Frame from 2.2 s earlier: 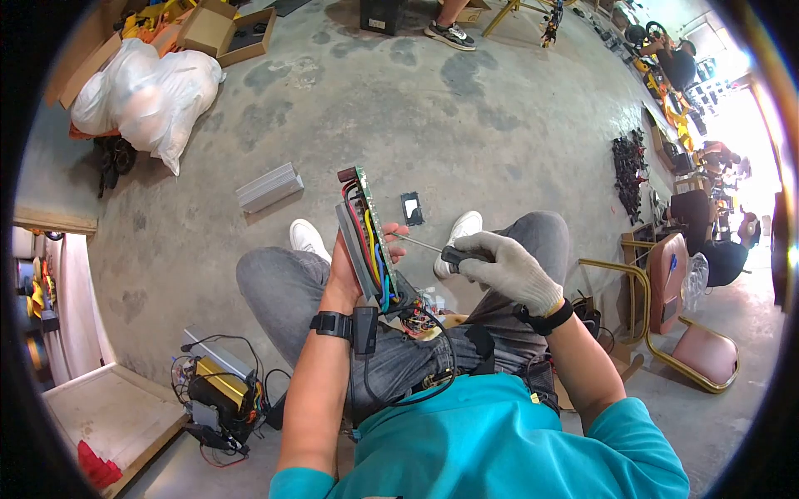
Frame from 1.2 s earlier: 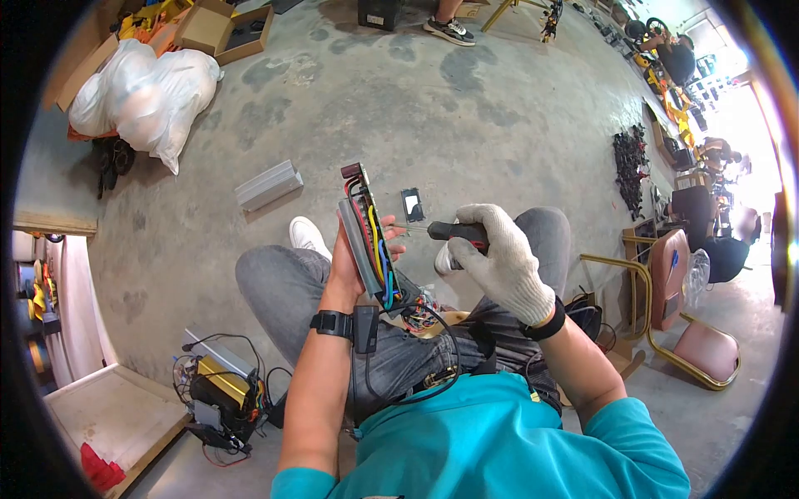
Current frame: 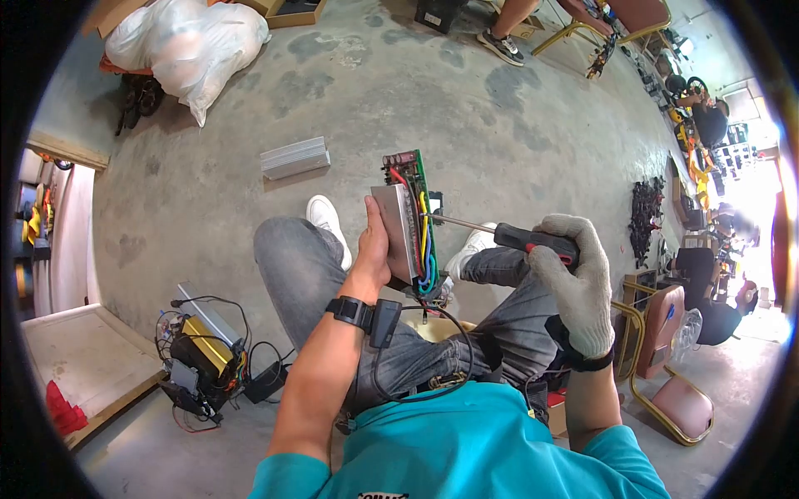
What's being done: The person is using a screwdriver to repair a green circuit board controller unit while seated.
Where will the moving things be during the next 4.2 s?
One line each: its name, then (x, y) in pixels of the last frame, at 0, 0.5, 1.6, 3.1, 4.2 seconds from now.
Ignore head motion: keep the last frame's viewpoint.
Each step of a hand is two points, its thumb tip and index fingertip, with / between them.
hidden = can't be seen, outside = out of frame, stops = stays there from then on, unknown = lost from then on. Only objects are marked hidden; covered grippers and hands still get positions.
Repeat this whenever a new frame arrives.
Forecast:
screwdriver with black and red handle: (504, 235) (495, 231) (487, 232) stops
right hand: (537, 252)/(543, 229) (525, 249)/(535, 226) (513, 260)/(524, 227) (519, 253)/(541, 209) (522, 248)/(540, 202)

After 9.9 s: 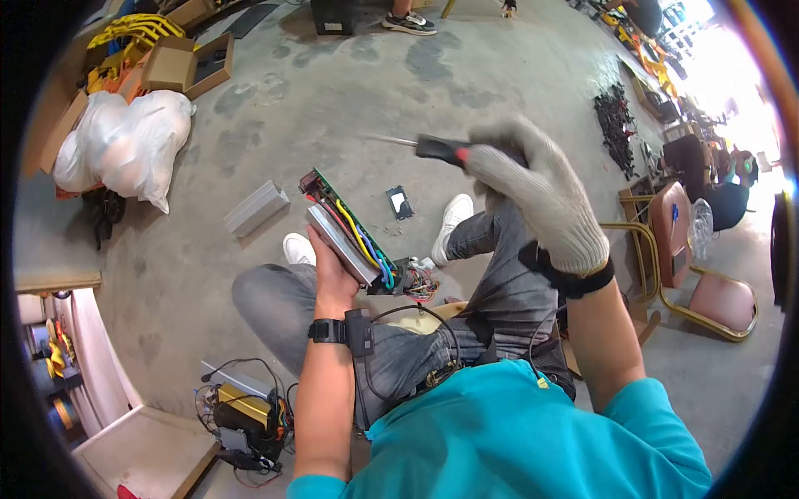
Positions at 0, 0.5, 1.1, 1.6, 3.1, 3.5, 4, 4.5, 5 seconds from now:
green circuit board controller with heatsink and wires: (348, 235) (329, 244) (328, 243) (323, 242) (332, 241) (332, 243) (336, 242) (339, 236) (341, 232)
screwdriver with black and red handle: (431, 147) (456, 190) (417, 225) (397, 227) (411, 216) (413, 209) (424, 201) (425, 227) (429, 221)
left hand: (305, 222)/(340, 212) (310, 234)/(343, 230) (317, 236)/(350, 227) (327, 232)/(355, 230) (321, 231)/(360, 225) (321, 230)/(360, 224) (315, 228)/(356, 218) (316, 219)/(360, 211) (318, 215)/(360, 209)
right hand: (482, 174)/(476, 163) (463, 201)/(460, 210) (412, 230)/(421, 238) (393, 231)/(401, 241) (408, 214)/(416, 225) (412, 208)/(420, 217) (440, 196)/(441, 212) (447, 233)/(443, 243) (447, 220)/(436, 236)

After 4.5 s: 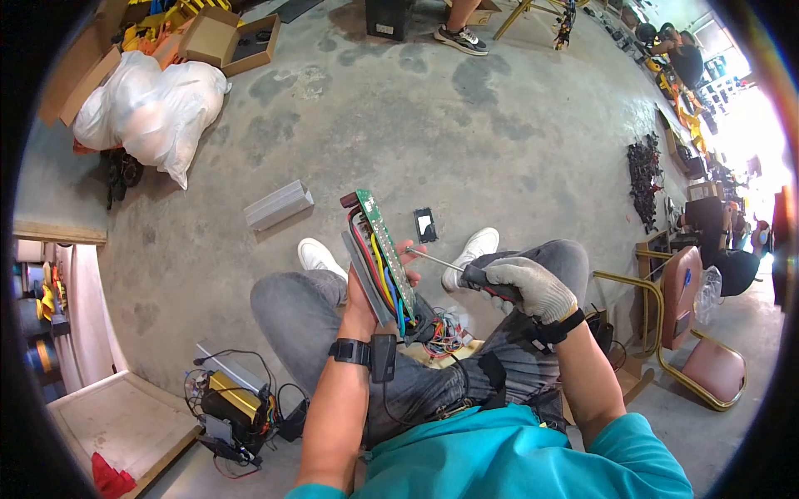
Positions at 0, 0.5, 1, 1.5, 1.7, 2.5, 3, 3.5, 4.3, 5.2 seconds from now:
green circuit board controller with heatsink and wires: (381, 264) (381, 257) (382, 259) (378, 261) (378, 261) (380, 261) (379, 262) (386, 264) (397, 255) (403, 257)
screwdriver with black and red handle: (472, 273) (478, 270) (478, 276) (476, 278) (478, 277) (473, 276) (474, 277) (472, 259) (497, 270) (484, 271)
right hand: (492, 284)/(486, 292) (497, 273)/(481, 285) (497, 280)/(482, 293) (495, 281)/(490, 296) (498, 282)/(492, 295) (492, 281)/(486, 293) (492, 286)/(481, 296) (498, 273)/(504, 252) (537, 292)/(545, 252) (519, 291)/(529, 256)

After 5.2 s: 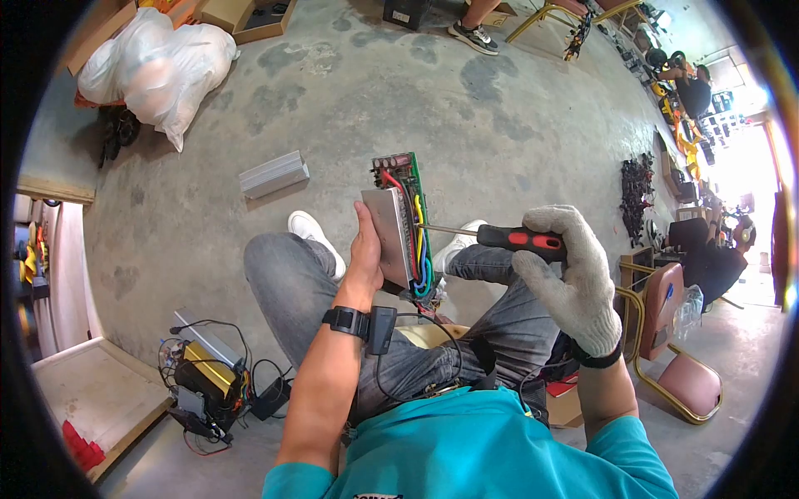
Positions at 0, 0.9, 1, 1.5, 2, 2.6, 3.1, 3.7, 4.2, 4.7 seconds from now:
screwdriver with black and red handle: (488, 236) (482, 237) (483, 237) (477, 242) (475, 244) (473, 244) (477, 240) stops
right hand: (521, 259)/(533, 224) (512, 263)/(522, 227) (512, 265)/(523, 227) (507, 272)/(517, 236) (506, 278)/(511, 251) (508, 275)/(512, 251) (513, 260)/(525, 226) (515, 262)/(533, 215) (512, 258)/(531, 213) (506, 258)/(528, 207)

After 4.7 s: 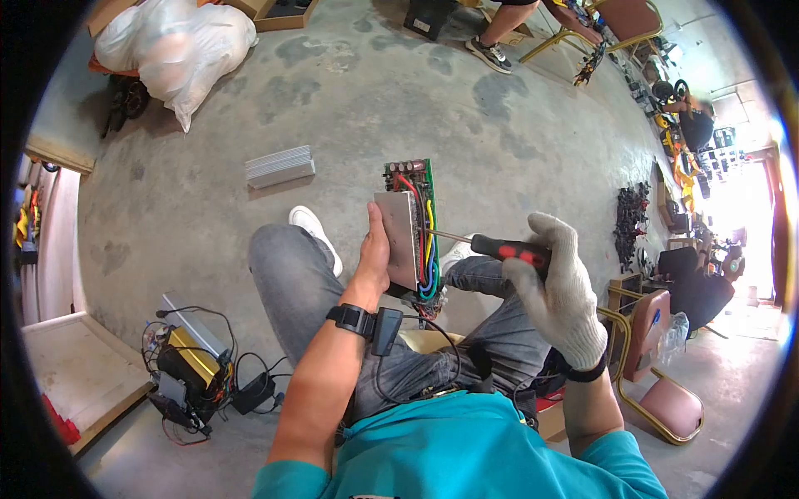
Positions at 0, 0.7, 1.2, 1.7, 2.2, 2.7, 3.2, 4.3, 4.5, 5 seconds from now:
right hand: (513, 266)/(538, 219) (516, 263)/(539, 218) (511, 261)/(530, 215) (514, 258)/(535, 213) (505, 263)/(528, 208) (515, 259)/(536, 209) (508, 258)/(527, 206) (508, 257)/(526, 205) (508, 255)/(526, 210) (510, 254)/(528, 204)

